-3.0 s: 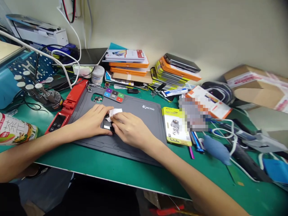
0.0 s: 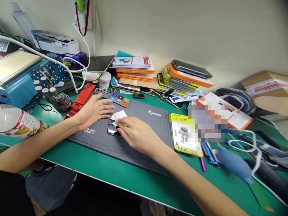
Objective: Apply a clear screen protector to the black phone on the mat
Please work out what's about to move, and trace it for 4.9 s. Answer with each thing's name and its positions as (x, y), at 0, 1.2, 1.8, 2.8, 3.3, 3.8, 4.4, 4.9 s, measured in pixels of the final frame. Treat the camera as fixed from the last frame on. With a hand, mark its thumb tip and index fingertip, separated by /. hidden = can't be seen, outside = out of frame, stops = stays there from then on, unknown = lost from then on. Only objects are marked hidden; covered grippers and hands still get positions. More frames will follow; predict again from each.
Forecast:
white cleaning cloth: (119, 116) (167, 125) (165, 128) (150, 129) (149, 127) (147, 124) (147, 133) (158, 124)
left hand: (104, 96)/(114, 101) (114, 110)/(114, 110) (110, 117)/(112, 112) (132, 122)/(131, 113) (126, 97)/(117, 100) (109, 108)/(105, 109) (113, 118)/(119, 116) (118, 129)/(121, 123)
right hand: (120, 128)/(116, 125) (152, 134)/(147, 131) (164, 128)/(163, 125) (146, 139)/(141, 132) (144, 139)/(138, 128) (144, 140)/(140, 130) (148, 146)/(139, 138) (165, 124)/(153, 120)

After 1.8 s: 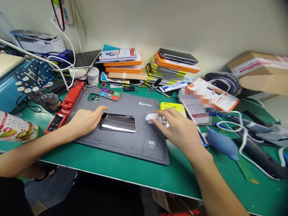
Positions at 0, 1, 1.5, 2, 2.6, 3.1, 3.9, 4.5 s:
white cleaning cloth: (154, 118) (138, 121) (138, 119) (136, 117) (137, 125) (147, 115) (151, 124) (158, 125)
left hand: (100, 114)/(103, 109) (122, 116)/(121, 108) (113, 92)/(106, 96) (99, 105)/(96, 106) (103, 115)/(109, 112) (108, 124)/(112, 119) (77, 126)/(89, 121) (77, 124)/(81, 124)
right hand: (152, 118)/(152, 115) (136, 131)/(131, 125) (134, 131)/(128, 122) (134, 132)/(129, 123) (139, 138)/(129, 131) (153, 114)/(142, 112) (162, 119)/(149, 105) (167, 118)/(155, 103)

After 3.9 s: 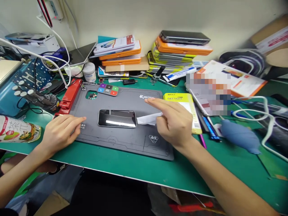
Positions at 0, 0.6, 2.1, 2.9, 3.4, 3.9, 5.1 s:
white cleaning cloth: (150, 119) (157, 119) (143, 127) (144, 135) (145, 128) (148, 118) (148, 119)
left hand: (76, 125)/(86, 119) (75, 123)/(80, 123) (106, 125)/(111, 114) (103, 125)/(109, 115) (104, 127)/(109, 116) stops
right hand: (162, 112)/(146, 98) (167, 112)/(152, 97) (131, 128)/(128, 109) (138, 128)/(133, 123) (142, 129)/(132, 126) (144, 131)/(132, 128) (143, 129)/(135, 126)

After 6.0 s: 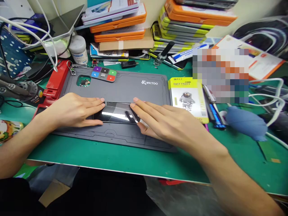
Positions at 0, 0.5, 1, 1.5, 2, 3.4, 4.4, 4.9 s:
white cleaning cloth: (144, 124) (146, 123) (146, 122) (148, 120) (148, 118) (146, 117) stops
left hand: (101, 122)/(104, 108) (100, 121)/(104, 108) (102, 122)/(103, 108) (102, 121)/(107, 100) (102, 121)/(108, 101) (102, 122)/(108, 102) (97, 123)/(95, 106) (97, 122)/(94, 108)
right hand: (141, 116)/(133, 105) (141, 117)/(133, 102) (142, 115)/(133, 99) (138, 122)/(136, 94) (137, 121)/(135, 92) (132, 124)/(129, 94) stops

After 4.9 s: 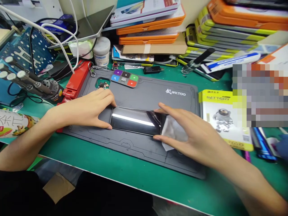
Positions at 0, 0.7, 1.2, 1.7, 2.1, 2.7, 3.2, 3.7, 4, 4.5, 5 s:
left hand: (114, 127)/(111, 110) (113, 126)/(113, 107) (113, 127)/(114, 105) (115, 126)/(114, 106) (117, 127)/(114, 108) (116, 127)/(113, 109) (115, 127)/(113, 107) (116, 127)/(114, 108) (117, 116)/(116, 105) (117, 109)/(113, 106) (118, 109)/(114, 104)
right hand: (155, 134)/(159, 101) (154, 134)/(157, 101) (154, 134)/(155, 103) (154, 134)/(156, 101) (155, 135)/(156, 103) stops

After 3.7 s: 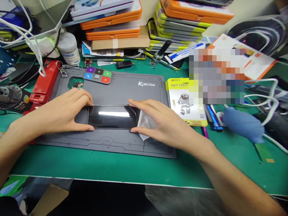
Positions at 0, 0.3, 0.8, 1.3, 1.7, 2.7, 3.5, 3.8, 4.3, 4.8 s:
left hand: (94, 130)/(91, 110) (91, 118)/(92, 108) (92, 111)/(89, 108) (92, 111)/(90, 106) (92, 110)/(90, 107) (92, 113)/(91, 108) (94, 131)/(92, 109) (92, 127)/(93, 108) (92, 115)/(93, 108) (95, 117)/(96, 107)

